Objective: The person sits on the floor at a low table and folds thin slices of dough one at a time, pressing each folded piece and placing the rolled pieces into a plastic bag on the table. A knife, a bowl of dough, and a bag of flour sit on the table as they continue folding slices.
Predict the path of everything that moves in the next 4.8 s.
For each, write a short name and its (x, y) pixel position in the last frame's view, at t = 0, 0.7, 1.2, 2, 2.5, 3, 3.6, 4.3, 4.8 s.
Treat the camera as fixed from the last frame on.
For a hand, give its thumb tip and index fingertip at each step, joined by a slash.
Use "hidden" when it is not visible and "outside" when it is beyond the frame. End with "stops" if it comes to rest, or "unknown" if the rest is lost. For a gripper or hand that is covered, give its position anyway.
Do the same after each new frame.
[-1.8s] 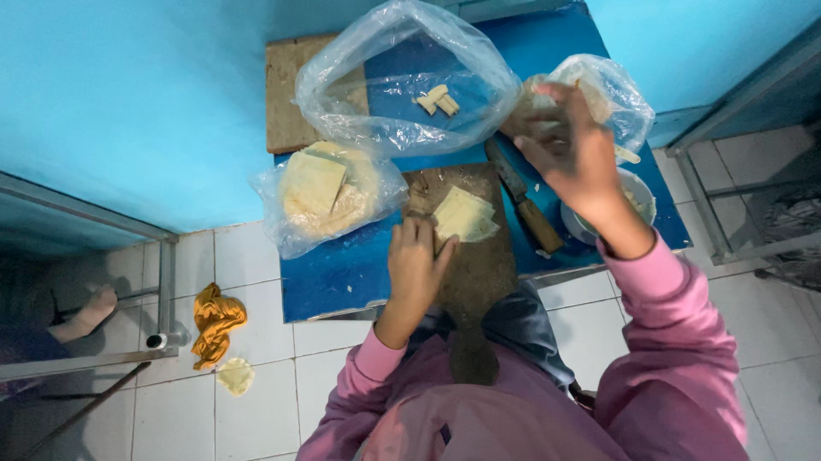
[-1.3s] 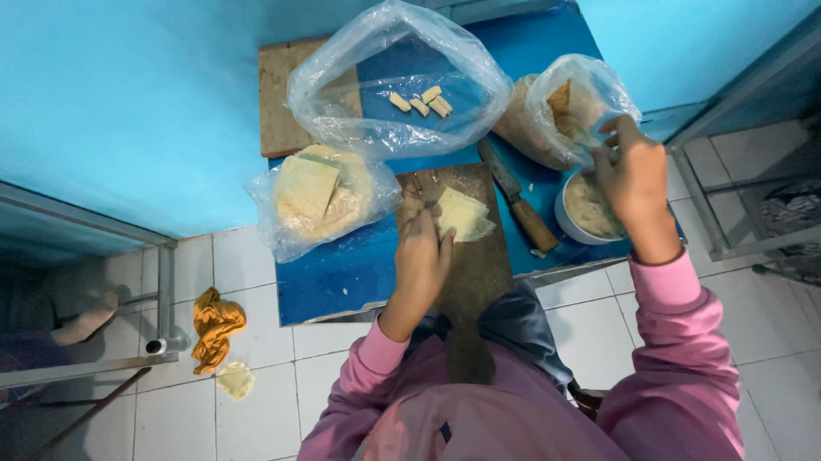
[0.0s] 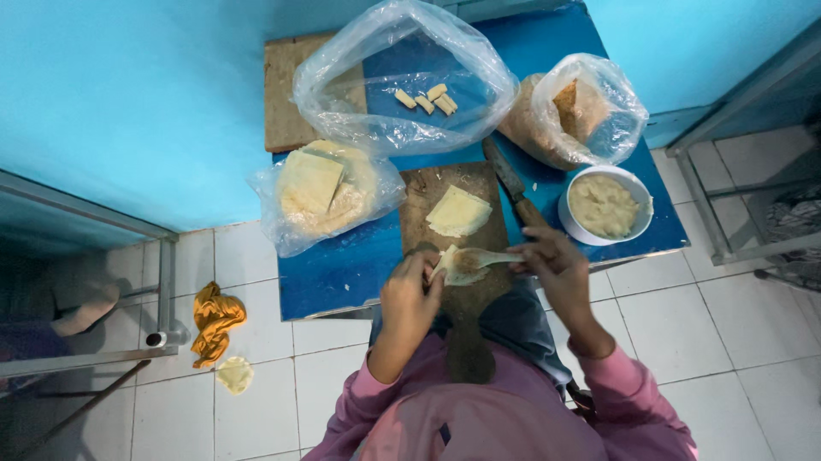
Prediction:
pale plastic spoon: (485, 259) (473, 267) (620, 148) (599, 148) stops
left hand: (442, 272)/(435, 264) (440, 270)/(435, 255) (451, 282)/(438, 252) (447, 280)/(447, 273) (452, 283)/(453, 271) (452, 285)/(451, 270) (450, 291)/(455, 278) (446, 274)/(453, 264) (448, 278)/(452, 270)
right hand: (532, 252)/(531, 232) (512, 282)/(515, 276) (654, 164)/(674, 146) (478, 276)/(485, 237) (472, 278)/(482, 246) (464, 282)/(469, 260) (470, 284)/(468, 268) (472, 271)/(457, 242) (465, 272)/(461, 245)

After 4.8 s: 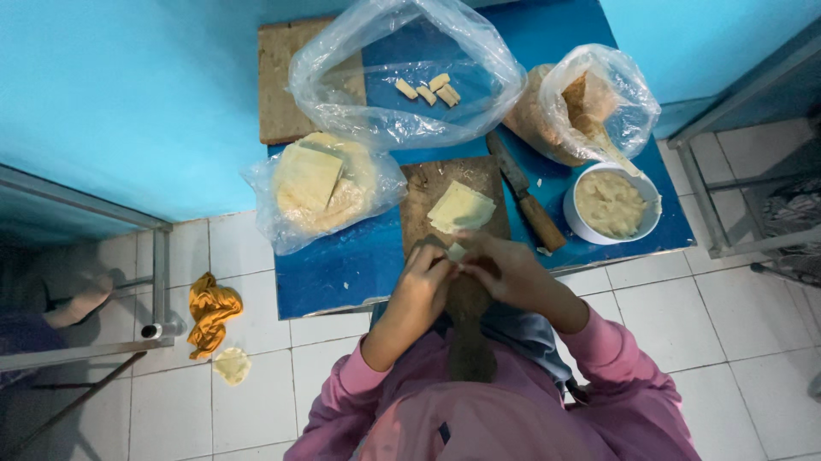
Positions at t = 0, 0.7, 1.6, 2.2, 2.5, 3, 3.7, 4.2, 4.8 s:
pale plastic spoon: (607, 143) (607, 143) (607, 143) (607, 143) (605, 139) (603, 133) (619, 126) (486, 251) (480, 260)
thin dough wrapper piece: (455, 252) (453, 243) (456, 234) (440, 139) (431, 84) stops
thin dough wrapper piece: (460, 207) (460, 207) (460, 207) (460, 207) (460, 207) (467, 208) (468, 262) stops
left hand: (450, 275)/(453, 267) (447, 258)/(450, 254) (442, 240)/(431, 213) (455, 236)/(435, 214) (453, 230)/(435, 212) (446, 223)/(442, 205) (447, 277)/(444, 255) (442, 265)/(437, 242) (443, 269)/(432, 239)
right hand: (467, 270)/(463, 242) (463, 268)/(454, 239) (470, 243)/(481, 204) (493, 211)/(476, 162) (538, 153)/(551, 117) (609, 144)/(616, 127) (655, 129)/(668, 109) (510, 254)/(517, 234) (512, 273)/(515, 267)

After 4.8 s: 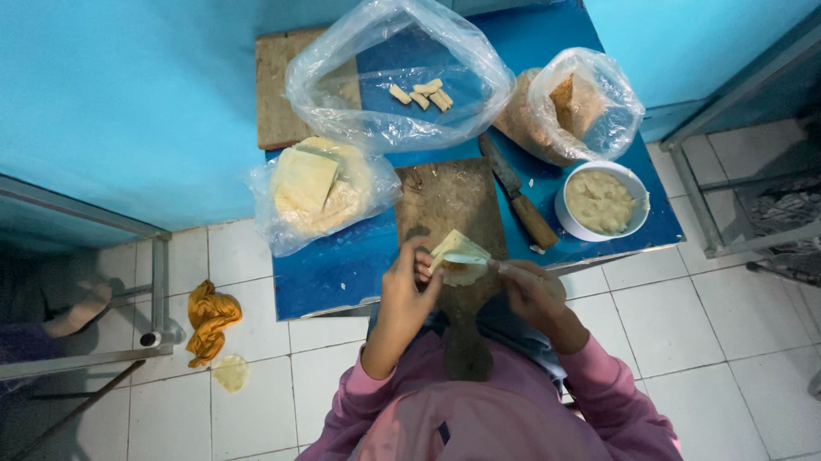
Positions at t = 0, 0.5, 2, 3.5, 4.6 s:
pale plastic spoon: (475, 260) (597, 136) stops
thin dough wrapper piece: (459, 257) (466, 258) (460, 248) (456, 243) (451, 236)
left hand: (438, 269)/(427, 240) (447, 270)/(446, 238) (448, 277)/(453, 261) (442, 268)/(449, 259) (444, 254)/(447, 252)
right hand: (507, 273)/(510, 266) (610, 144)/(632, 112) (463, 280)/(470, 248) (464, 276)/(458, 254) (466, 256)/(452, 228)

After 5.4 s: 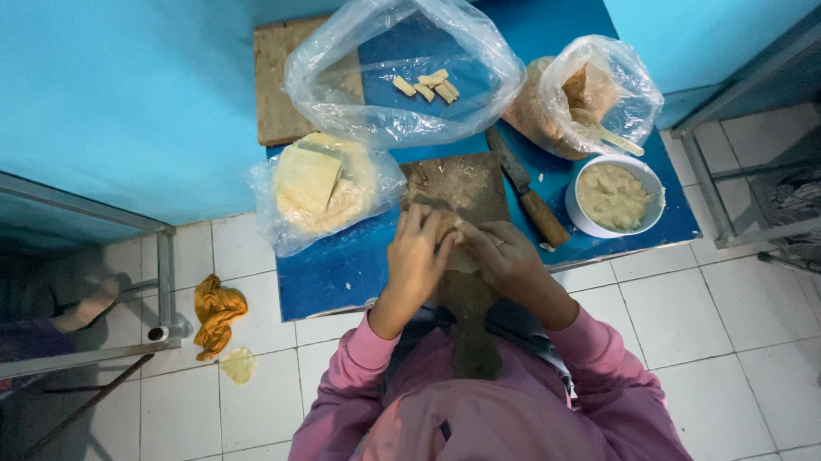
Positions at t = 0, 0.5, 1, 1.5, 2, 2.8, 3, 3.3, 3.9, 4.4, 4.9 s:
pale plastic spoon: (607, 134) (607, 134) (607, 134) (607, 134) (607, 134) (607, 118) (584, 114) (605, 113) (527, 221) (485, 262) (627, 142)
thin dough wrapper piece: (474, 224) (483, 218) (470, 239) (458, 243) (391, 77) stops
thin dough wrapper piece: (460, 261) (460, 261) (460, 261) (460, 261) (473, 254) (478, 264) (480, 275) (478, 276) (476, 265) stops
left hand: (453, 237)/(447, 218) (459, 242)/(451, 205) (477, 259)/(476, 222) (458, 253)/(459, 237) (449, 247)/(442, 231) (448, 258)/(442, 247) (450, 268)/(443, 254) (447, 271)/(445, 253) (446, 260)/(438, 236) (451, 261)/(437, 233) (453, 272)/(444, 233)
right hand: (470, 249)/(462, 223) (496, 222)/(505, 183) (489, 246)/(495, 202) (475, 264)/(489, 234) (504, 156)/(525, 99) (607, 128)/(622, 105) (597, 121)/(599, 94) (639, 109)/(650, 85) (573, 216)/(579, 190) (520, 292)/(515, 287) (648, 175)/(671, 165)

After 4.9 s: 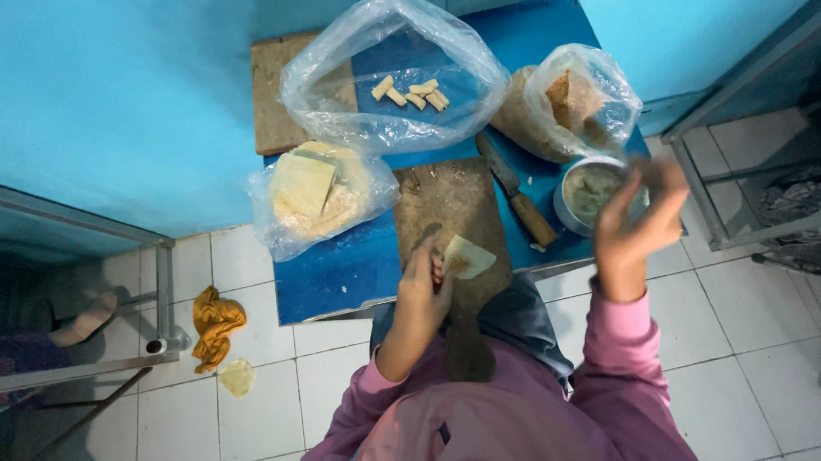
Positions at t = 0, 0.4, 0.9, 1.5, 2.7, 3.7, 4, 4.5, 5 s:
pale plastic spoon: (611, 145) (581, 134) stops
thin dough wrapper piece: (467, 259) (469, 257) (468, 256) (461, 249) (458, 247) (454, 230) (454, 232) (452, 237) (437, 147)
left hand: (447, 274)/(437, 236) (451, 273)/(457, 252) (459, 273)/(461, 263) (458, 277)/(459, 263) (450, 275)/(458, 259) (451, 255)/(451, 247) (451, 241)/(450, 233) (456, 246)/(431, 205) (417, 256)/(379, 219)
right hand: (631, 176)/(652, 165) (528, 212)/(548, 182) (484, 263)/(494, 234) (474, 279)/(475, 253) (472, 269)/(468, 249) (468, 259)/(455, 228) (472, 255)/(456, 227) (464, 244)/(461, 197) (446, 163)/(442, 110)

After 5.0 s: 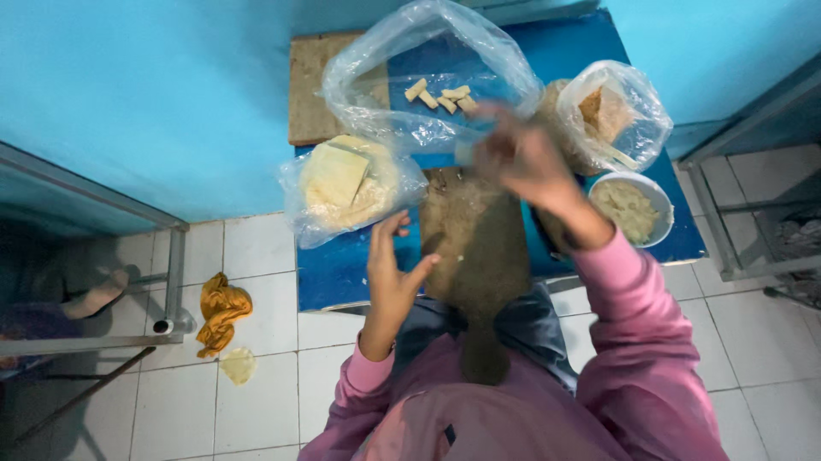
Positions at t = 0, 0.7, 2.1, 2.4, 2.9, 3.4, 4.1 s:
thin dough wrapper piece: (464, 151) (434, 84) stops
folded bunch of dough sheets: (335, 174) (366, 164) (445, 230) (446, 233) stops
left hand: (439, 254)/(404, 216) (351, 237)/(366, 218) (448, 249)/(453, 240) (450, 249)/(452, 239) (447, 248)/(450, 237) (442, 246)/(448, 239) (426, 245)/(433, 228)
right hand: (474, 167)/(475, 115) (373, 164)/(359, 121) (461, 246)/(466, 209) (465, 245)/(466, 206) (473, 239)/(480, 204) (472, 238)/(480, 210) (490, 230)/(490, 208)

